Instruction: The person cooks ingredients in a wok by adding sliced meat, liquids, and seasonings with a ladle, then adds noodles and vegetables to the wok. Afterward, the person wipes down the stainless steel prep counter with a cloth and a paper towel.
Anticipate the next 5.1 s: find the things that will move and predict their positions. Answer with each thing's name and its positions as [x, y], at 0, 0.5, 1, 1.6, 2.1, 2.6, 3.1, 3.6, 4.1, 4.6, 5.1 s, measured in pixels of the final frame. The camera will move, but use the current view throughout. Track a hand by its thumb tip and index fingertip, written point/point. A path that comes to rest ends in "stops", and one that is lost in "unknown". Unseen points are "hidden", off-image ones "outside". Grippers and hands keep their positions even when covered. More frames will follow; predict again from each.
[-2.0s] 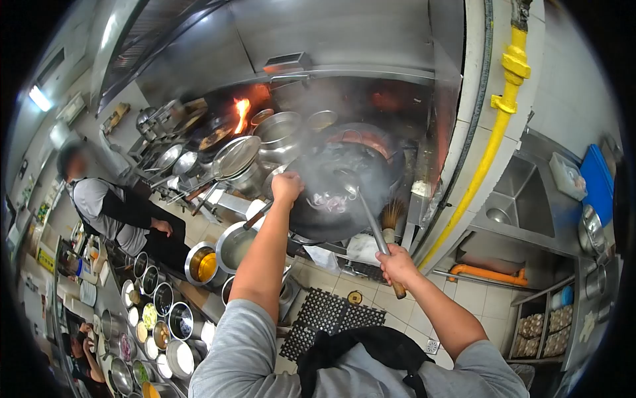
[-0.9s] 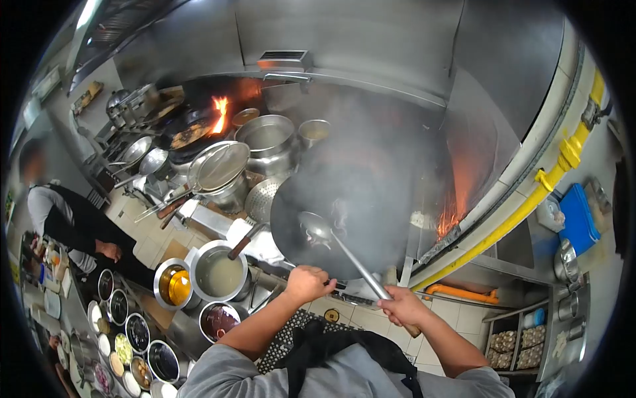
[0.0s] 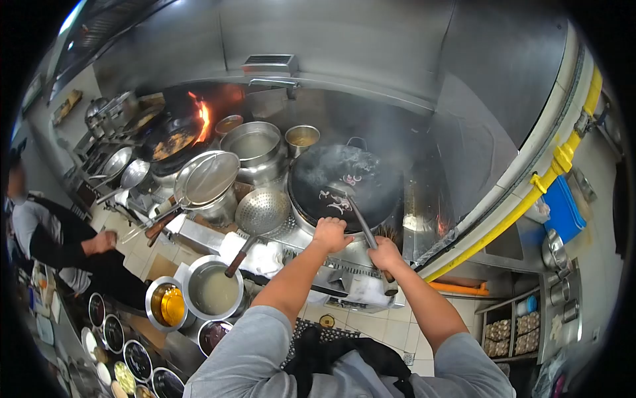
long steel ladle with wooden grip: [363, 226] [402, 287] hidden hidden hidden [401, 296] [417, 225] [411, 201] [394, 246] outside [106, 383]
small steel bowl for sliced meat: hidden hidden hidden hidden hidden outside [338, 196] [349, 169] [307, 320] outside outside
left hand: [353, 238]/[342, 228] outside unknown
right hand: [371, 250]/[373, 242] [365, 367]/[351, 356] [374, 370]/[361, 366] outside/[343, 397] outside/[346, 397] [396, 285]/[403, 263] [414, 255]/[411, 252] [414, 244]/[414, 232] [403, 280]/[396, 267] outside [125, 378]/[130, 380]

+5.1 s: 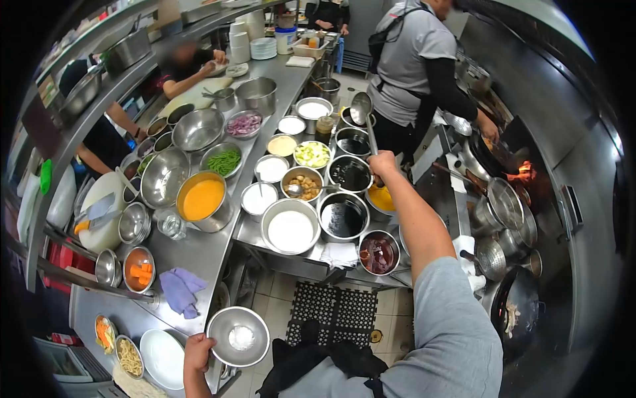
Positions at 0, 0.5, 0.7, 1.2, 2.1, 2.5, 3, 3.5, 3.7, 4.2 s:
long steel ladle with wooden grip: [372, 137] [373, 142] [395, 148] [526, 270] [493, 287] [439, 256] [442, 262] [504, 270] [527, 289] [538, 328]
small steel bowl for sliced meat: [237, 336] [220, 320] [157, 252] [138, 217] stops
left hand: [214, 341]/[213, 344] [183, 333]/[183, 338] [134, 279]/[138, 275] [173, 216]/[166, 219] [370, 308]/[369, 301] [305, 324]/[300, 317] [296, 311]/[292, 303] [363, 314]/[358, 305] [405, 309]/[401, 304] [436, 348]/[433, 351]
right hand: [371, 159]/[369, 164] [376, 146]/[382, 150] [419, 162]/[403, 163] [531, 315]/[521, 300] [487, 336]/[483, 321] [433, 285]/[436, 280] [440, 278]/[444, 283] [506, 294]/[502, 290] [528, 314]/[524, 309] [527, 349]/[526, 347]

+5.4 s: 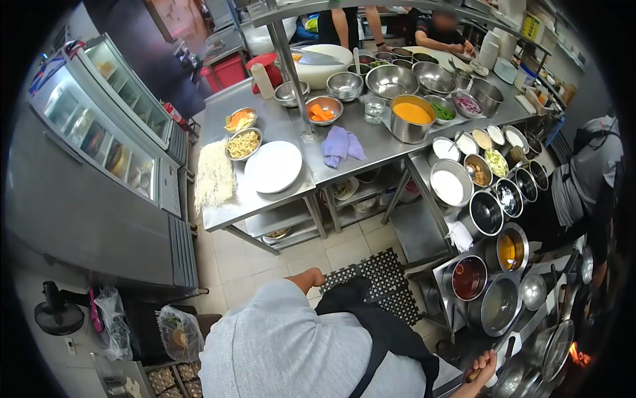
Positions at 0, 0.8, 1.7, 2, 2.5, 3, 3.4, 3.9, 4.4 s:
long steel ladle with wooden grip: [512, 326] [501, 299] [535, 320] [534, 393] outside [521, 313] [512, 314] outside outside
left hand: [322, 283]/[319, 284] [353, 243]/[351, 245] [365, 247]/[365, 252] [387, 259]/[385, 263] [400, 275]/[399, 277] [367, 249]/[367, 251] [346, 255]/[345, 259] [403, 270]/[401, 272] [439, 293]/[437, 292]
right hand: [495, 351]/[495, 347] [478, 314]/[481, 313] [519, 346]/[521, 337] outside outside [498, 327]/[498, 329] [495, 326]/[494, 327] outside outside

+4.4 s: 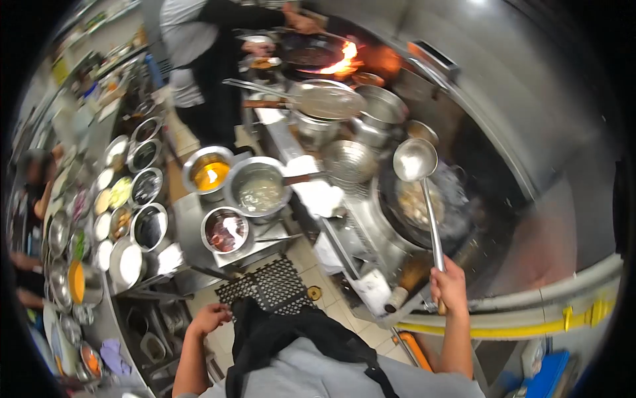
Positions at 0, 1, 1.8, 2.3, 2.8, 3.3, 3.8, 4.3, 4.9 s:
long steel ladle with wooden grip: [430, 219] [129, 173] [126, 167] [236, 190] [440, 226] [269, 244] [135, 225] [131, 228] [123, 225]
left hand: [227, 313]/[229, 310] [102, 253]/[107, 243] [109, 249]/[114, 240] [155, 259]/[162, 249] [225, 320]/[232, 308] [201, 333]/[200, 336] [182, 331]/[182, 332] [176, 326]/[177, 326] [177, 330]/[177, 331]
right hand: [434, 271]/[433, 256] [140, 203]/[143, 194] [136, 191]/[138, 187] [266, 248]/[251, 231] [437, 258]/[439, 253] [302, 315]/[293, 293] [152, 270]/[152, 252] [147, 271]/[146, 252] [140, 265]/[141, 253]

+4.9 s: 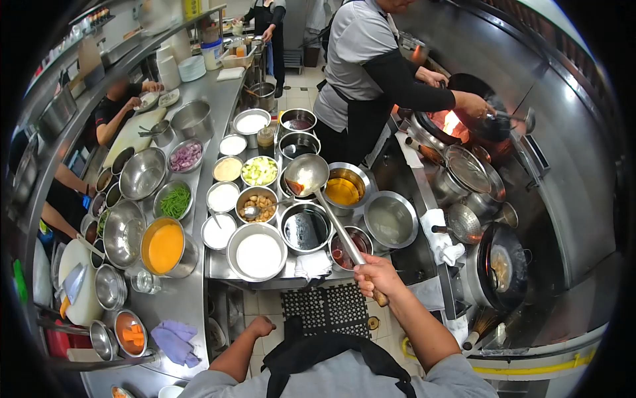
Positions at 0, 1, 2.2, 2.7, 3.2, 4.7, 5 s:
long steel ladle with wooden grip: [334, 221] [515, 290] [400, 290] [343, 287] [355, 288] [364, 292] [399, 299]
left hand: [276, 328]/[271, 329] [324, 338]/[321, 341] [284, 356]/[281, 361] [270, 365]/[269, 367] [272, 363]/[271, 367] [280, 363]/[278, 367] [288, 367]/[287, 371]
right hand: [356, 270]/[348, 256] [508, 312]/[509, 306] [410, 346]/[410, 323] [363, 340]/[362, 319] [374, 340]/[370, 323] [385, 338]/[378, 324] [417, 341]/[410, 330]

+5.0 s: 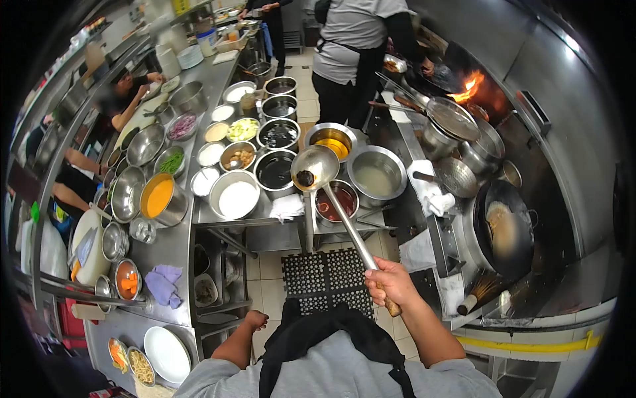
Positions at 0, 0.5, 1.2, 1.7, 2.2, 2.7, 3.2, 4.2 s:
long steel ladle with wooden grip: [344, 221] [494, 254] [498, 219] [507, 209] [534, 231] [540, 239] [538, 237] [527, 234]
seasoning sauce bottle: [248, 103] [248, 103] [248, 103] [255, 91] [416, 131] [512, 195] [528, 189] [358, 103]
left hand: [268, 317]/[266, 321] [300, 295]/[298, 297] [252, 111]/[245, 107] [265, 95]/[252, 91] [420, 123]/[419, 117] [511, 208]/[515, 195] [527, 200]/[525, 187] [385, 118]/[370, 97]
right hand: [367, 272]/[361, 260] [509, 303]/[501, 291] [501, 237]/[500, 240] [505, 213]/[507, 213] [525, 255]/[526, 252] [532, 268]/[531, 264] [532, 262]/[530, 259] [515, 262]/[517, 259]

